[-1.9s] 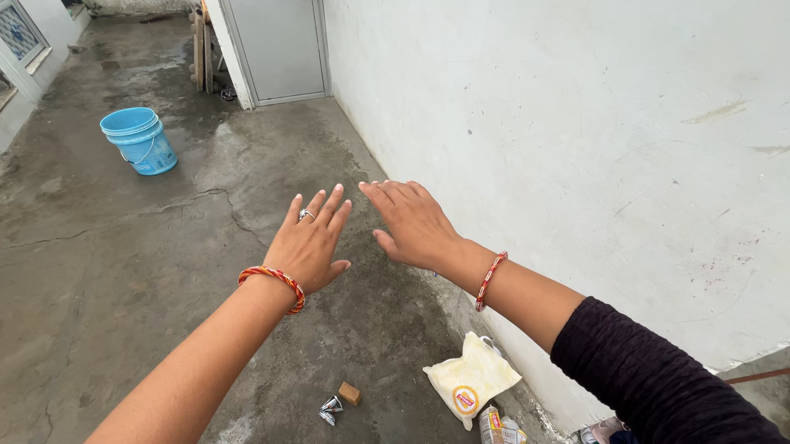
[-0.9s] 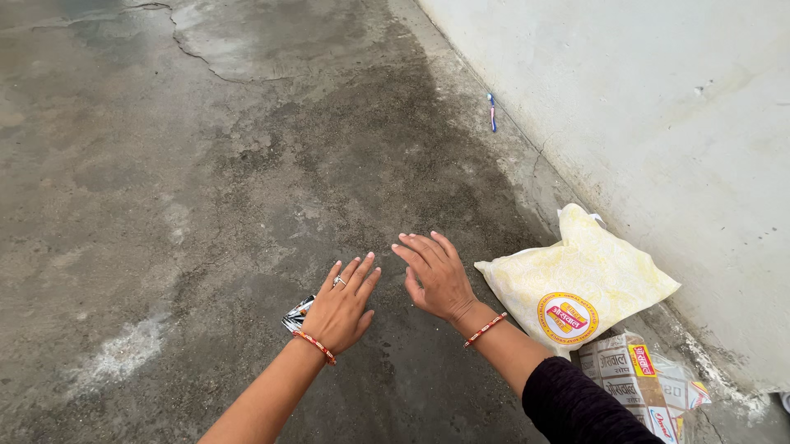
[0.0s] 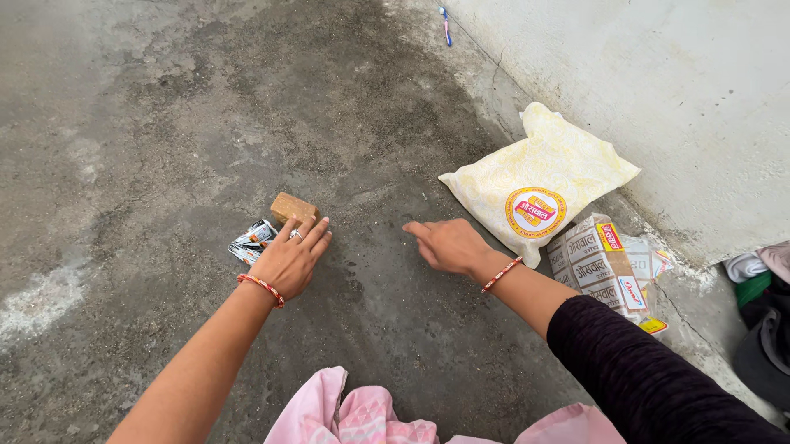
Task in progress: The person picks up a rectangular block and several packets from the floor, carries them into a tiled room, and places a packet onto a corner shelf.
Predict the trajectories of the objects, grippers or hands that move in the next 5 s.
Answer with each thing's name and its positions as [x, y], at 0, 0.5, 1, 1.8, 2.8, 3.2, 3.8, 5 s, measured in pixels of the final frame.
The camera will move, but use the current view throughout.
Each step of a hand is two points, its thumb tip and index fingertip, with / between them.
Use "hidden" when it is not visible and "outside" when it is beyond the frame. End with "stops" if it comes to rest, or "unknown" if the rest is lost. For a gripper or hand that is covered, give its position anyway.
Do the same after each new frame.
brown rectangular soap bar: [294, 208] [294, 208] [306, 224] [317, 193] [374, 247] [367, 251] [363, 262] [372, 261]
left hand: [308, 267]/[326, 232] [285, 217]/[306, 182] [295, 213]/[297, 200] [297, 174]/[313, 187] [369, 232]/[362, 210] [367, 260]/[351, 213] [315, 270]/[308, 228] [346, 265]/[334, 247]
right hand: [420, 244]/[407, 227] [404, 267]/[395, 256] [432, 262]/[421, 250] [411, 156]/[391, 180] [403, 249]/[381, 199] [401, 252]/[375, 195] [373, 284]/[359, 247] [377, 238]/[370, 249]

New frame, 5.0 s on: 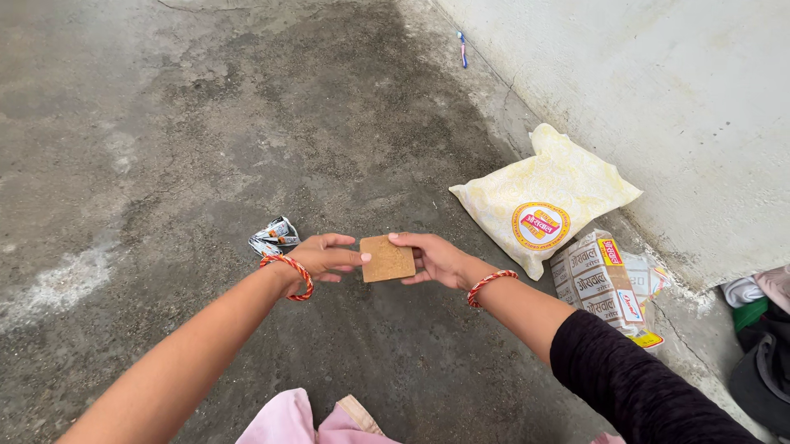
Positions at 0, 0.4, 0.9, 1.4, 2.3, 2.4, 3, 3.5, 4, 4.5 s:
brown rectangular soap bar: [388, 258] [374, 226] [387, 162] outside hidden hidden hidden hidden hidden hidden
left hand: [364, 259]/[352, 244] [360, 223]/[359, 214] [379, 165]/[377, 152] outside unknown
right hand: [394, 236]/[386, 247] [387, 225]/[383, 218] [385, 175]/[394, 160] outside unknown

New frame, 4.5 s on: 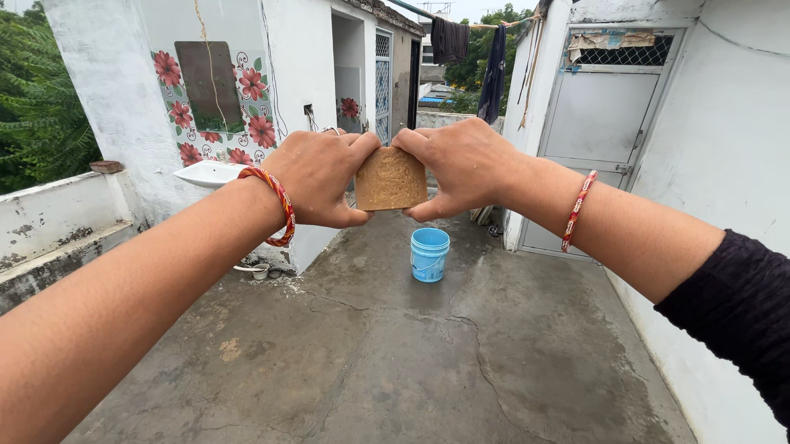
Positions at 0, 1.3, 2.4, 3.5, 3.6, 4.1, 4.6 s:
brown rectangular soap bar: [390, 180] [363, 95] [349, 86] [365, 85] [364, 85] [361, 78] [368, 79]
left hand: [364, 214]/[360, 158] [360, 95]/[355, 88] [348, 81]/[346, 81] [361, 90]/[361, 82] [359, 89]/[360, 81] [358, 82]/[357, 75] [364, 83]/[363, 76]
right hand: [414, 215]/[407, 153] [369, 76]/[368, 110] [351, 93]/[350, 77] [369, 91]/[370, 83] [368, 91]/[370, 84] [364, 82]/[364, 75] [371, 82]/[372, 77]

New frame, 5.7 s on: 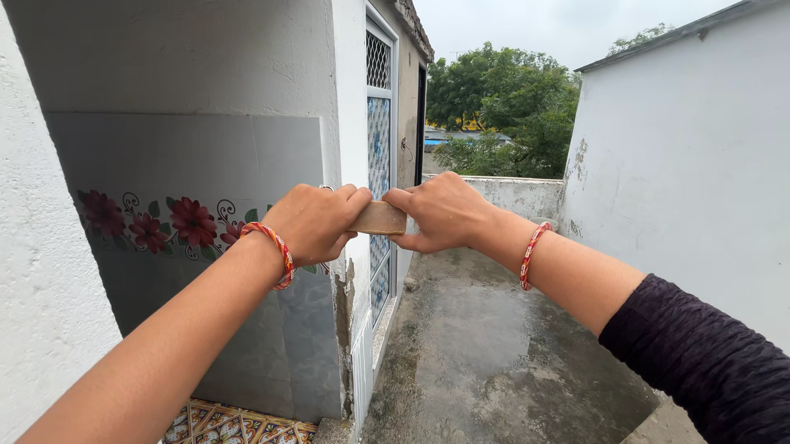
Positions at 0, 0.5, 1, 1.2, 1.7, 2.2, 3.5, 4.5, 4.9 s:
brown rectangular soap bar: [379, 218] [326, 214] [320, 197] [319, 187] [279, 190] [207, 177] [17, 143] outside outside
left hand: [349, 231]/[350, 208] [304, 223]/[308, 205] [306, 206]/[305, 191] [300, 198]/[303, 182] [265, 199]/[265, 184] [193, 189]/[190, 172] outside outside outside
right hand: [395, 240]/[401, 207] [344, 227]/[349, 207] [334, 208]/[336, 191] [330, 199]/[330, 182] [295, 199]/[289, 183] [224, 185]/[220, 171] [41, 150]/[30, 138] outside outside

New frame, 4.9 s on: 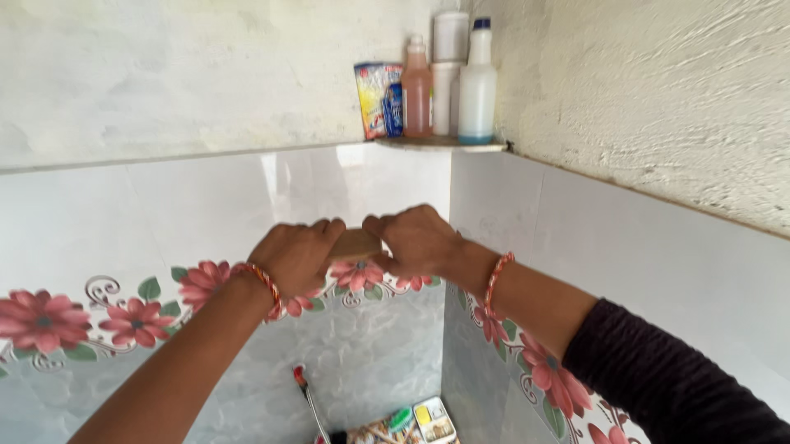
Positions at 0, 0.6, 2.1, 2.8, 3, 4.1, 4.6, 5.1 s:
brown rectangular soap bar: [354, 244] [393, 211] [398, 228] [388, 329] [393, 370] outside outside hidden
left hand: [312, 274]/[329, 239] [363, 233]/[367, 208] [391, 244]/[382, 225] [375, 338]/[378, 326] [383, 379]/[384, 367] outside/[391, 442] outside outside/[403, 429]
right hand: [380, 258]/[379, 239] [417, 224]/[410, 202] [413, 234]/[408, 223] [396, 334]/[393, 321] [400, 375]/[399, 361] [407, 439]/[409, 440] outside outside/[444, 423]

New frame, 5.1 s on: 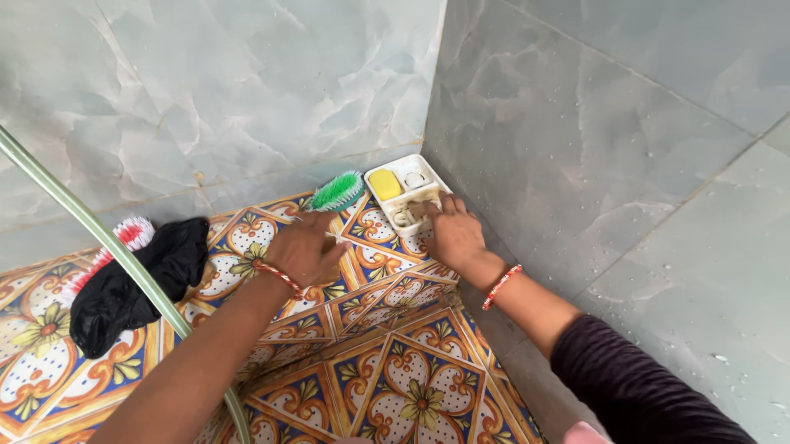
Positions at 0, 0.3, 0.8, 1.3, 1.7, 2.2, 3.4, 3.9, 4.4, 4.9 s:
brown rectangular soap bar: hidden hidden hidden hidden hidden [327, 265] [309, 259] [316, 230] [408, 207] [399, 224]
white compartment soap tray: [409, 194] [413, 204] [414, 217] [392, 214] [390, 208] [408, 211] [403, 217] stops
left hand: [345, 246]/[332, 214] [354, 248]/[342, 216] [368, 251]/[355, 228] [363, 234]/[353, 240] [369, 229]/[365, 224] [339, 233]/[319, 224] [302, 293]/[295, 236] [307, 257]/[301, 207] [388, 259]/[363, 217] [382, 268]/[378, 239]
right hand: [432, 243]/[429, 202] [425, 252]/[425, 230] [443, 225]/[454, 230] [446, 225]/[442, 221] [443, 222]/[440, 220] [451, 219]/[447, 219] [318, 286]/[316, 223] [327, 259]/[319, 196] [422, 234]/[414, 182] [415, 242]/[400, 203]

